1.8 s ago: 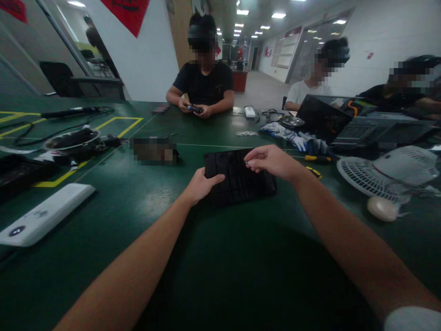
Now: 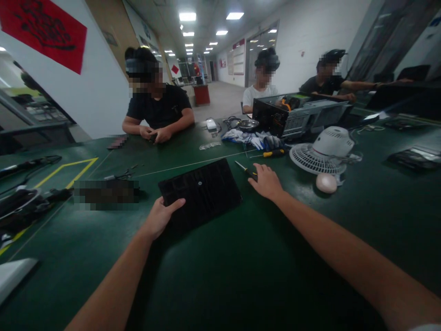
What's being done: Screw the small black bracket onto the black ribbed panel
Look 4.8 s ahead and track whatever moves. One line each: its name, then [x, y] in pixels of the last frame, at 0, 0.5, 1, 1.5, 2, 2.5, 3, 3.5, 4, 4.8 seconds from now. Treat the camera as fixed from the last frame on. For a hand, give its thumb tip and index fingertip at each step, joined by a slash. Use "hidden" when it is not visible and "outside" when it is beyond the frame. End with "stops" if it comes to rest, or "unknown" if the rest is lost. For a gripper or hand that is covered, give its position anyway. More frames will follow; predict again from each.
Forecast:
black and yellow screwdriver: [250, 174] [228, 147] [215, 179] [212, 174] [208, 179] [206, 182] [205, 183] [205, 184] [197, 183] [196, 178]
right hand: [250, 177]/[251, 168] [241, 151]/[239, 140] [240, 174]/[227, 172] [234, 172]/[221, 171] [229, 175]/[223, 172] [226, 171]/[224, 171] [229, 175]/[218, 172] [221, 174]/[219, 169] [226, 166]/[222, 164] [219, 166]/[214, 164]

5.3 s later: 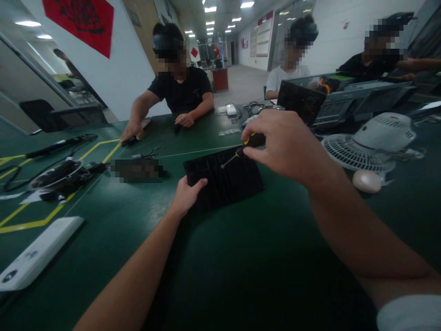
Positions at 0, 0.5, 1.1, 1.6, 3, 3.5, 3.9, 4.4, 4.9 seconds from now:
black and yellow screwdriver: [245, 146] [249, 151] [254, 151] [250, 153] [252, 153] [251, 152] [249, 155] stops
right hand: [246, 146]/[242, 144] [252, 147]/[252, 146] [262, 156]/[261, 148] [258, 155]/[255, 149] [254, 156]/[258, 154] [255, 153]/[253, 150] [252, 155]/[250, 154] [252, 156]/[249, 152] [255, 157]/[252, 155]

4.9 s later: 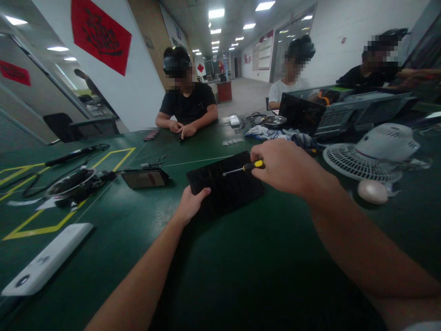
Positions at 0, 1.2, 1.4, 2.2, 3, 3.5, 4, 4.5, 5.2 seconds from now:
right hand: [257, 167]/[255, 165] [258, 163]/[256, 157] [258, 163]/[255, 157] [252, 162]/[265, 169] [256, 163]/[255, 161] [252, 163]/[252, 163] [254, 163]/[253, 161] stops

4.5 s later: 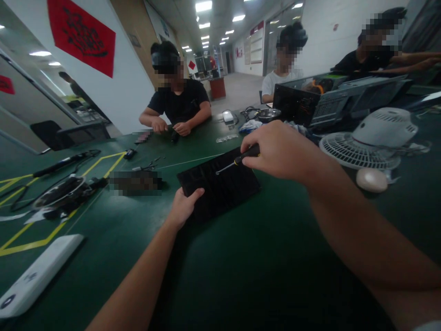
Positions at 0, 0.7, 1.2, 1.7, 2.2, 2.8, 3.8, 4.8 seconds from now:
black and yellow screwdriver: [242, 157] [244, 159] [244, 162] [251, 153] [245, 157] [242, 159] [242, 164] [242, 160]
right hand: [245, 157]/[243, 156] [243, 158]/[246, 155] [244, 157]/[250, 159] [259, 156]/[255, 152] [253, 158]/[244, 154] [250, 159]/[241, 156] [245, 163]/[247, 161] [248, 160]/[243, 155]

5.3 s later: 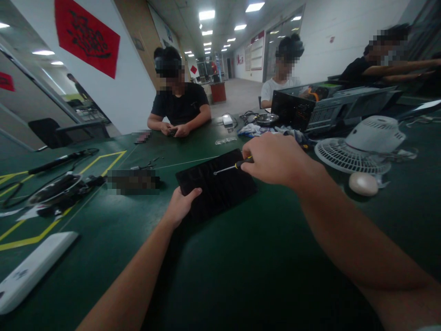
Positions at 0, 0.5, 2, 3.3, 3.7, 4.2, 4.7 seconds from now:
right hand: [244, 164]/[248, 160] [255, 165]/[251, 156] [246, 163]/[241, 155] [247, 162]/[242, 157] [248, 163]/[243, 158] [249, 163]/[245, 157] [249, 166]/[247, 162]

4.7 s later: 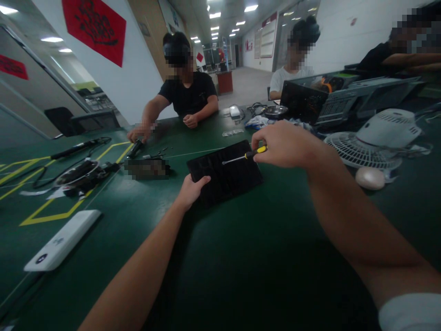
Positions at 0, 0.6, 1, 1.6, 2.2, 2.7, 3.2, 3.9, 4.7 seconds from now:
black and yellow screwdriver: [251, 154] [246, 144] [246, 147] [247, 146] [246, 150] [250, 146] [248, 148] [246, 150] [245, 149]
right hand: [256, 156]/[254, 151] [257, 144]/[245, 144] [255, 143]/[244, 146] [257, 145]/[245, 145] [253, 149]/[248, 146] [255, 147]/[250, 141] [253, 150]/[249, 144] [252, 150]/[246, 145] [254, 147]/[244, 145]

